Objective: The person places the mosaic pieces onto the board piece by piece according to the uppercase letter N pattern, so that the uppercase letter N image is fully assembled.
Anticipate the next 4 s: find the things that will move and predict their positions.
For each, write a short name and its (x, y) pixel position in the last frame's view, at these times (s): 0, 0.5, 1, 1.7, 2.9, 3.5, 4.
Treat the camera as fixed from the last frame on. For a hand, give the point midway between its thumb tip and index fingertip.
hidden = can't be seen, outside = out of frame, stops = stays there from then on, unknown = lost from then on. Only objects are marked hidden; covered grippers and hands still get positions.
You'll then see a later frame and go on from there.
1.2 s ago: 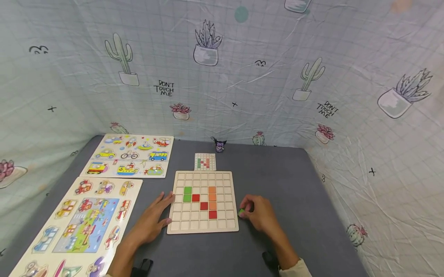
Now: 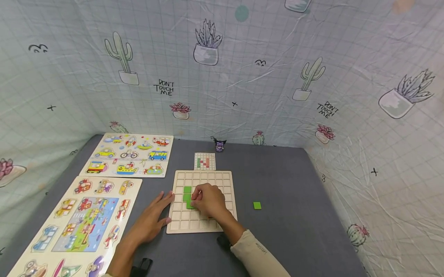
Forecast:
green square mosaic tile: (257, 205) (257, 205) (257, 205) hidden (249, 208) (217, 211) hidden
right hand: (191, 203) (186, 205) (195, 202) (241, 203) (246, 209) (216, 211) unknown

